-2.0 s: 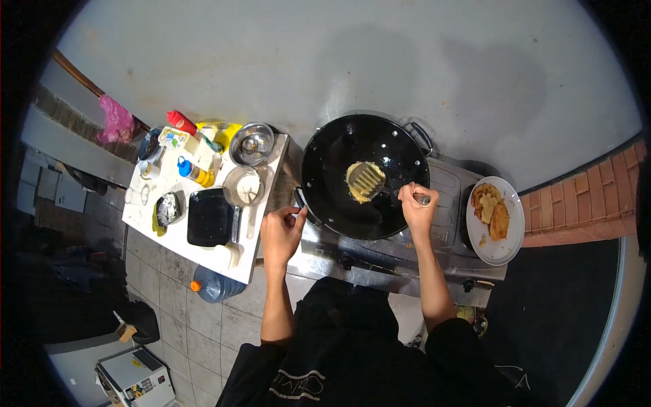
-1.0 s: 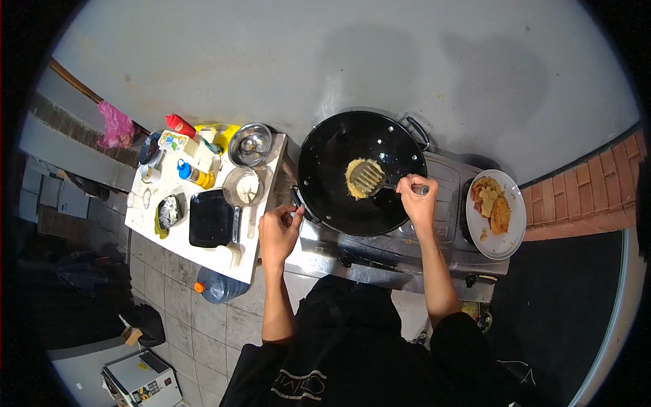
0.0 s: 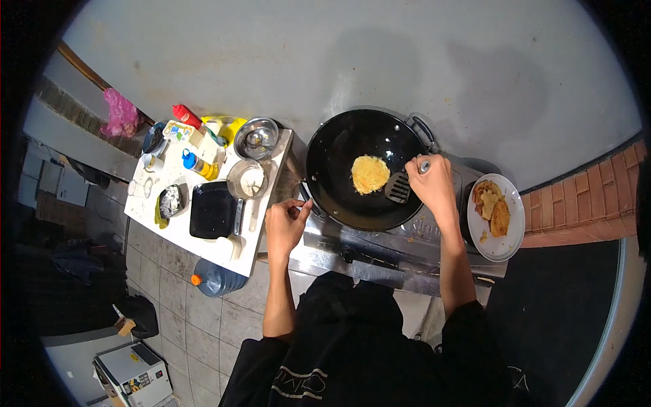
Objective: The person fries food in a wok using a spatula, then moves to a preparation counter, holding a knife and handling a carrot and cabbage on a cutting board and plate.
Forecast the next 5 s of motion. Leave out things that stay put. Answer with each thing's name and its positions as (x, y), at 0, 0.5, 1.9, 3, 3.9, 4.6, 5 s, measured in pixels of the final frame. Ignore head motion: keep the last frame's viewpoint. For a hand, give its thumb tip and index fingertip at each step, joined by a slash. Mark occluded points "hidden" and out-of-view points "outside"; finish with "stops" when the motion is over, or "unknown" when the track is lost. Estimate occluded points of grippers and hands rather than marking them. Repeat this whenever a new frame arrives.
slotted metal spatula: (405, 180) (392, 179) (344, 143) (389, 177) (390, 179) (395, 178) (396, 179)
round golden fritter: (370, 174) (360, 168) (343, 165) (368, 176) stops
right hand: (413, 160)/(420, 171) (414, 158)/(409, 174) (328, 105)/(349, 113) (417, 167)/(410, 179) (410, 166)/(406, 178) (417, 165)/(411, 176) (415, 169)/(414, 182)

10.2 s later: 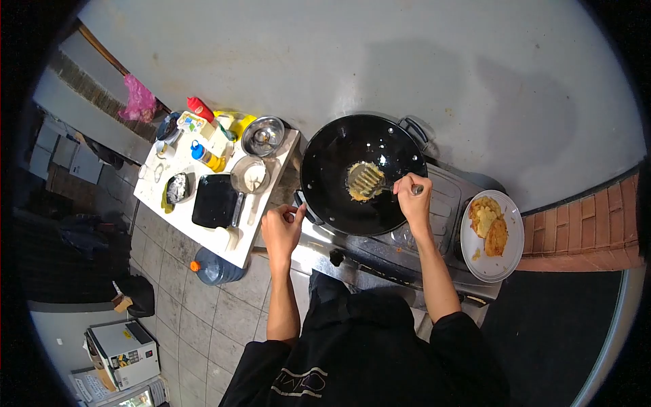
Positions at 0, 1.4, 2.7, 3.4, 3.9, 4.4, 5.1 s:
right hand: (406, 179)/(399, 190) (404, 186)/(400, 198) (402, 185)/(398, 196) (404, 183)/(396, 191) (404, 190)/(402, 203) (403, 191)/(403, 205) (404, 183)/(400, 195)

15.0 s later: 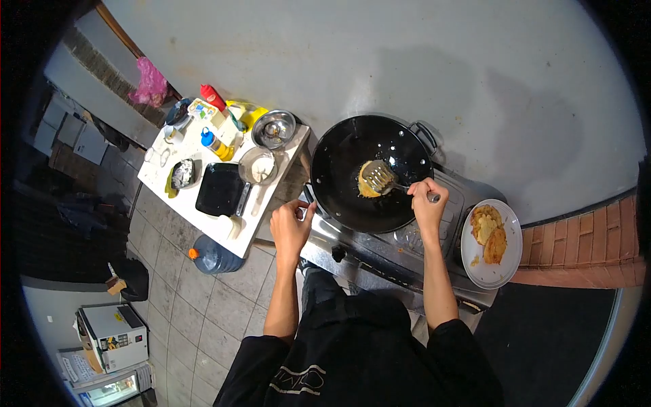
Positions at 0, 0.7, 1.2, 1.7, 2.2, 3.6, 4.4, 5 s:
right hand: (421, 184)/(414, 193) (410, 183)/(412, 195) (415, 188)/(408, 196) (409, 185)/(407, 197) (410, 176)/(407, 185) (424, 182)/(417, 192) (411, 187)/(409, 199) (421, 169)/(423, 177)

